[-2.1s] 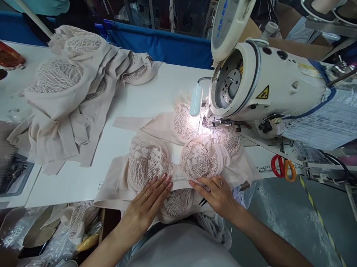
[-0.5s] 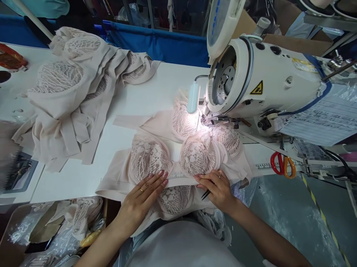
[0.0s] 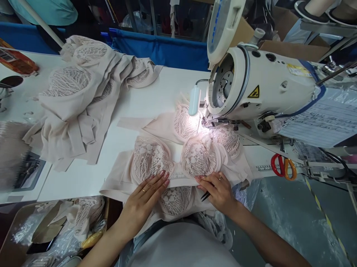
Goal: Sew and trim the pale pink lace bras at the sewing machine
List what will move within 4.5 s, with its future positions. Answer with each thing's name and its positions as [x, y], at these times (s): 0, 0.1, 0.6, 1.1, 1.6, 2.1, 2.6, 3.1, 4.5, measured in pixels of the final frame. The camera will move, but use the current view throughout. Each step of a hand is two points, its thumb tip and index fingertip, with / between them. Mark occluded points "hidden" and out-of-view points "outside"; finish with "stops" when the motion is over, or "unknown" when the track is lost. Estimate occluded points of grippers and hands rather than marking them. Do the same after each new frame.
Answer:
pale pink lace bra: [177, 168] [177, 168] [167, 192] [176, 210] [181, 213] [177, 210] [187, 211] stops
orange thread snips with black blades: [206, 196] [205, 199] [207, 200] [241, 217] [256, 221] [242, 222] [249, 217] [235, 210] [264, 204]
left hand: [156, 196]/[170, 182] [154, 195]/[167, 181] [166, 207]/[176, 200] [204, 200]/[214, 201] [220, 215]/[232, 208] [214, 206]/[216, 208] [203, 205]/[202, 205] [205, 212]/[202, 215] [188, 196]/[184, 195]
right hand: [201, 183]/[195, 178] [199, 187]/[195, 183] [194, 203]/[202, 204] [224, 222]/[231, 221] [236, 212]/[241, 222] [231, 206]/[224, 209] [233, 207]/[231, 207] [231, 195]/[221, 193] [248, 199]/[247, 203]

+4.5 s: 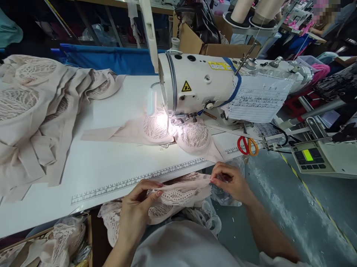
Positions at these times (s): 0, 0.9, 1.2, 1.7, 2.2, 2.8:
pale pink lace bra: [159, 202] [153, 205] stops
orange thread snips with black blades: [224, 179] [217, 188] [218, 185] [217, 189] [221, 176] [200, 181]
left hand: [160, 190]/[157, 191] [191, 191]/[189, 201] [192, 191]/[189, 200] [196, 188]/[193, 183] [197, 180]/[193, 188] [199, 186]/[196, 188]
right hand: [211, 178]/[213, 182] [199, 192]/[204, 187] [203, 183]/[205, 186] [201, 186]/[205, 180] [214, 173]/[209, 185] [195, 185]/[199, 182]

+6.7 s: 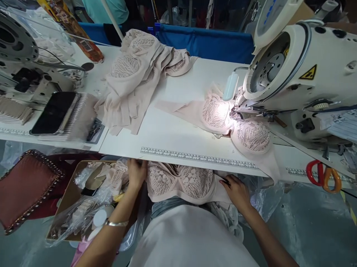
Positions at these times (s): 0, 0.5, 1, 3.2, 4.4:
pale pink lace bra: [181, 184] [181, 182] [184, 183] [238, 157] [238, 157]
orange thread snips with black blades: [226, 182] [228, 176] [244, 180] hidden [240, 133]
left hand: [148, 158]/[145, 154] [171, 196]/[187, 191] [174, 200]/[188, 193] [219, 119]/[229, 121] [229, 131]/[233, 125]
right hand: [222, 179]/[223, 182] [224, 173]/[225, 171] [240, 177]/[239, 174] unknown

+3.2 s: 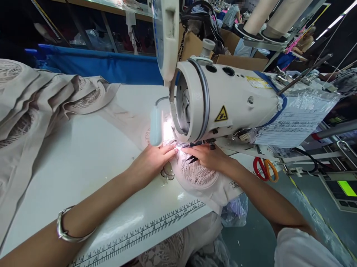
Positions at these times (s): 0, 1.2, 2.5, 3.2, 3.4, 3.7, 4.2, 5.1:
pale pink lace bra: [178, 157] [183, 163] [171, 168] [162, 168] [162, 168] [159, 169] [157, 164] [154, 156]
orange thread snips with black blades: hidden [194, 159] [196, 165] stops
left hand: [165, 155]/[177, 152] [180, 168]/[182, 156] [179, 161]/[180, 166] [166, 159]/[176, 161] [168, 158]/[177, 159] [175, 163]/[182, 163] [174, 162]/[183, 160] [175, 161]/[179, 156]

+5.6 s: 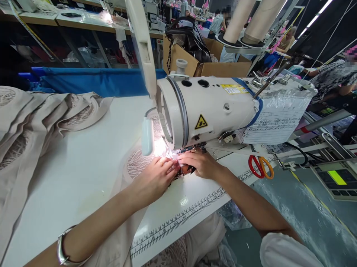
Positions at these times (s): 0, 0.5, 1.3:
pale pink lace bra: [147, 161] [143, 157] [130, 148]
left hand: [170, 174]/[180, 170] [164, 165]/[175, 162] [149, 148]/[149, 148]
right hand: [190, 160]/[179, 165] [194, 161]/[180, 165] [176, 178]/[183, 171]

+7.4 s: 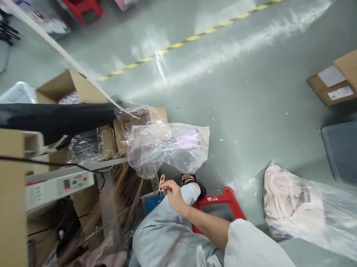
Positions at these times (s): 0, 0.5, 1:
orange thread snips with black blades: [162, 183] outside hidden
right hand: [168, 187]/[159, 188] outside unknown

